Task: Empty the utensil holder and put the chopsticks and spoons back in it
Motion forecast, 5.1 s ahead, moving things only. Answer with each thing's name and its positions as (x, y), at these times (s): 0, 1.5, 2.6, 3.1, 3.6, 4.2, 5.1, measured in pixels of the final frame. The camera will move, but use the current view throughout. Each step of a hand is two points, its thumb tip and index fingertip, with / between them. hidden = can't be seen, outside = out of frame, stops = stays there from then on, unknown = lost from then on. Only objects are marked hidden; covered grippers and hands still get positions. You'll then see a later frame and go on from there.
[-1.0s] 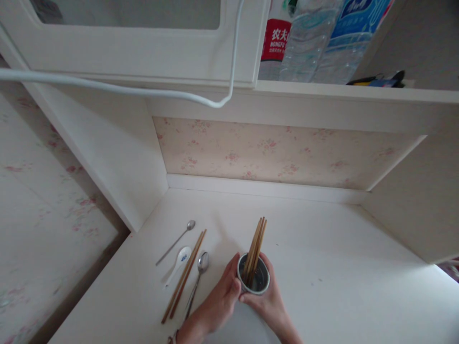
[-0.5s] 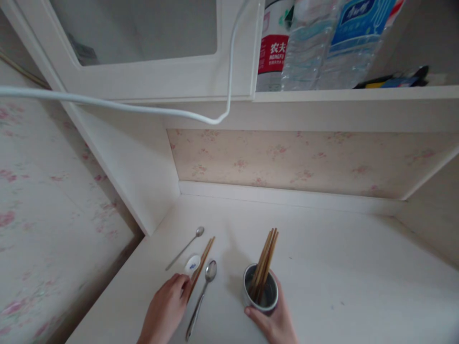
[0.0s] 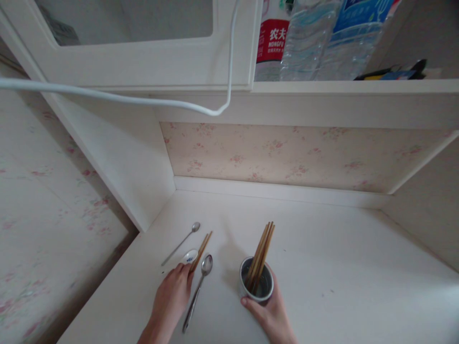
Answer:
light wooden chopstick: (196, 259) (255, 243) (253, 251) hidden hidden hidden hidden
reddish-brown wooden chopstick: (200, 256) (200, 256) (200, 256) (200, 256) (200, 256) (182, 270) (209, 272)
left hand: (190, 272)/(194, 270) (254, 249)/(254, 248) (262, 315)/(253, 263) (260, 315)/(250, 264) (257, 303)/(249, 271) (259, 318)/(250, 266) unknown
right hand: (244, 298)/(258, 263) (244, 302)/(258, 263) (249, 306)/(255, 263) (268, 305)/(281, 255) (189, 278)/(191, 278) (191, 270)/(190, 259) (223, 278)/(212, 277)

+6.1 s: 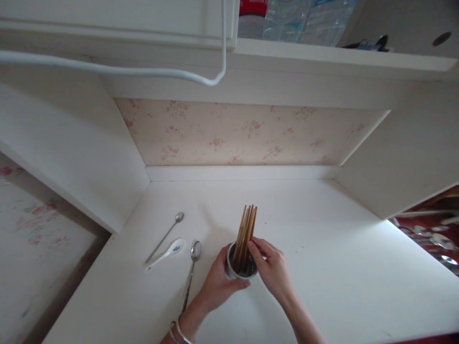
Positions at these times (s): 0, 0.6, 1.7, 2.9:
large metal spoon: (191, 271) (191, 271) (218, 240) (237, 243)
left hand: (251, 284)/(241, 245) (249, 297)/(241, 250) (222, 233)/(222, 239) (237, 245)/(237, 243)
right hand: (250, 243)/(244, 240) (241, 283)/(242, 246) stops

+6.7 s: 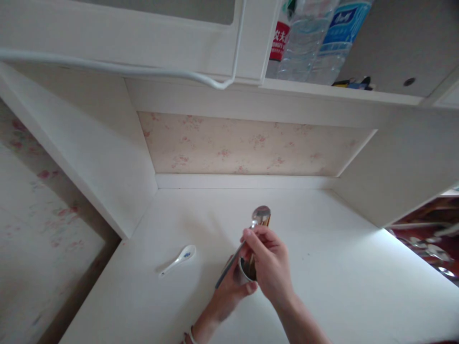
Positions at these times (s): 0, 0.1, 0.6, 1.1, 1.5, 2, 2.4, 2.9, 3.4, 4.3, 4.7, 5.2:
metal utensil holder cup: (247, 270) (254, 270) (257, 269) (258, 269) (259, 269) (258, 268) (257, 267) (264, 269) (265, 268) (296, 214) (303, 213) (303, 211)
long thin metal spoon: (243, 245) (270, 239) (271, 250) (273, 245) stops
white ceramic spoon: (181, 258) (181, 258) (181, 258) (181, 258) (181, 258) (189, 253) (199, 254) (263, 253) (262, 265) (312, 204) stops
left hand: (256, 283)/(251, 251) (259, 286)/(254, 254) (261, 286)/(249, 253) (261, 285)/(250, 253) (254, 292)/(244, 255) (189, 250)/(188, 254) (199, 240)/(197, 248) (256, 248)/(255, 248) (250, 261)/(249, 266) (239, 285)/(229, 297) stops
right hand: (247, 231)/(247, 236) (274, 229)/(274, 233) (265, 253)/(264, 262) (262, 263)/(263, 249) (261, 280)/(257, 250) (261, 282)/(255, 249) (262, 282)/(253, 250) (263, 283)/(254, 249) (265, 284)/(253, 253) (291, 213)/(299, 205) (299, 210)/(305, 203) (302, 216)/(315, 203)

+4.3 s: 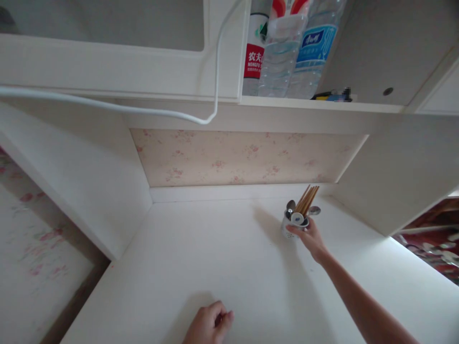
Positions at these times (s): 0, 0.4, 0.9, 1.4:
left hand: (233, 312)/(222, 328) (233, 314)/(223, 330) (232, 312)/(223, 330) (232, 282)/(223, 300)
right hand: (288, 225)/(296, 216) (297, 222)/(302, 213) (299, 227)/(312, 213) (305, 252)/(309, 237)

